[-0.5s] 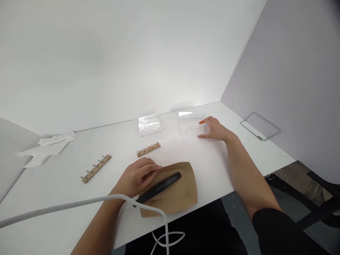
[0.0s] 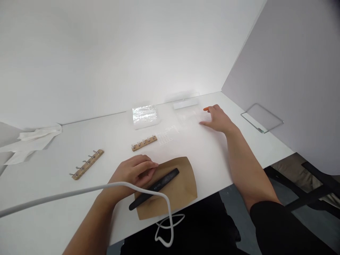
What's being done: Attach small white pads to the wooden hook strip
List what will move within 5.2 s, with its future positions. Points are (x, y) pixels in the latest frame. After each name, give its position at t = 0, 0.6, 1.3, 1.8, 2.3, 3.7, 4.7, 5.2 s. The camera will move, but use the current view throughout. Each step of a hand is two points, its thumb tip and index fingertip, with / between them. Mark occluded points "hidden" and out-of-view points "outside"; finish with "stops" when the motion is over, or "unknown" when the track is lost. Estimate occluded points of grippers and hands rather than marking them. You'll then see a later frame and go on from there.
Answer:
brown paper tray: (169, 188) (163, 179) (168, 191) (165, 182) (167, 178) (170, 164) (191, 168) (194, 178)
black nail file: (155, 188) (150, 179) (156, 193) (154, 183) (157, 182) (159, 160) (184, 168) (187, 178)
left hand: (152, 169)/(158, 167) (148, 163)/(151, 159) (151, 171)/(158, 171) (150, 163)/(153, 162) (148, 162)/(151, 162) (152, 165)/(153, 162) (141, 153)/(131, 141) (135, 149)/(133, 145)
right hand: (201, 123)/(204, 111) (217, 114)/(229, 110) (211, 111)/(216, 104) (177, 136)/(173, 132) (177, 134)/(172, 131) (175, 143)/(171, 142) (187, 140)/(186, 145) (187, 148)/(189, 153)

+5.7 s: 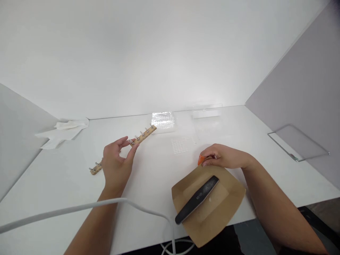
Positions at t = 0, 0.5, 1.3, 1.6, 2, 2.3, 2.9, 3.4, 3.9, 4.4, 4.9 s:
brown paper tray: (208, 204) (204, 205) (202, 203) (193, 190) (184, 178) (177, 172) (176, 173) (175, 173) (176, 175) stops
black nail file: (197, 200) (193, 200) (191, 199) (183, 188) (175, 175) (169, 168) (168, 168) (167, 169) (168, 171) stops
wooden hook strip with pale tips: (143, 136) (153, 142) (167, 154) (162, 148) stops
left hand: (137, 145)/(128, 139) (147, 149)/(141, 144) (158, 160)/(156, 154) (154, 154)/(150, 146) (152, 158)/(143, 146) (147, 159)/(143, 148) (152, 155)/(152, 155) (154, 160)/(157, 159) (156, 163)/(160, 159) stops
right hand: (203, 164)/(202, 170) (200, 166)/(200, 172) (198, 166)/(199, 171) (195, 161)/(194, 165) (191, 154)/(191, 157) (202, 139)/(200, 136) (220, 130)/(219, 128) (242, 127)/(245, 116) (227, 131)/(224, 126) (215, 140)/(214, 138) (210, 141)/(211, 141)

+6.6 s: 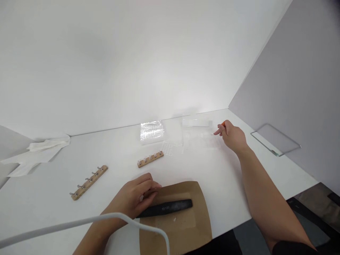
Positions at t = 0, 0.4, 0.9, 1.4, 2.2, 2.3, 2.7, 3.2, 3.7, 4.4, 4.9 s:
brown paper tray: (175, 220) (175, 218) (174, 215) (175, 210) (176, 211) (176, 211) (176, 210) (176, 210) (176, 209) (176, 206) (175, 203)
black nail file: (165, 208) (165, 208) (164, 204) (165, 200) stops
left hand: (152, 191)/(160, 191) (152, 191)/(160, 190) (152, 188)/(159, 186) stops
right hand: (221, 126)/(222, 131) (212, 133)/(214, 135) (211, 130)/(211, 130) (209, 135)/(207, 132) (210, 135)/(208, 134) (210, 135)/(208, 134) (210, 137)/(208, 135) stops

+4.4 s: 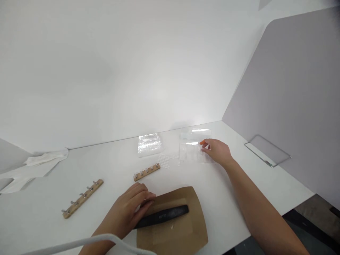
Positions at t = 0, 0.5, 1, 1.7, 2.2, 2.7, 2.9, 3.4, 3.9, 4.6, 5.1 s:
brown paper tray: (172, 222) (171, 219) (169, 217) (166, 213) (165, 208) (162, 202) (162, 205) (163, 206) (160, 204) stops
black nail file: (161, 216) (161, 218) (158, 218) (156, 214) (155, 209) (151, 203) (150, 207) (151, 209) stops
left hand: (149, 200)/(155, 199) (149, 200)/(154, 199) (146, 197)/(152, 196) (144, 194)/(148, 192) (144, 191)/(147, 190) (140, 187)/(142, 186) (140, 188)/(143, 184) (146, 195)/(152, 191) (162, 211)/(166, 208) (160, 206)/(164, 205) (161, 202)/(164, 203)
right hand: (205, 149)/(202, 147) (204, 148)/(202, 147) (203, 144)/(203, 146) (191, 152)/(196, 154) (186, 155)/(190, 155) (178, 167)/(181, 169) (174, 173)/(177, 174) (168, 190)/(173, 186) (165, 225)/(173, 207) (164, 214)/(170, 205) (166, 202)/(171, 202)

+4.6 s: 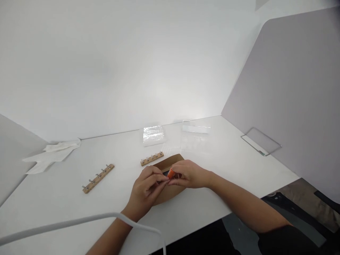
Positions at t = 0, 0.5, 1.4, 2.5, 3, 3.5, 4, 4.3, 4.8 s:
left hand: (165, 181)/(168, 181) (166, 178)/(168, 180) (167, 180)/(169, 189) (167, 179)/(169, 182) (166, 180)/(169, 181) (161, 182)/(160, 180) (159, 182)/(161, 178) (159, 182)/(164, 174) (162, 182)/(166, 172)
right hand: (169, 188)/(173, 182) (170, 180)/(174, 181) (170, 181)/(178, 187) (171, 179)/(179, 182) (171, 179)/(178, 181) (177, 177)/(185, 179) (180, 180)/(183, 182) (178, 175)/(184, 177) (179, 168)/(183, 173)

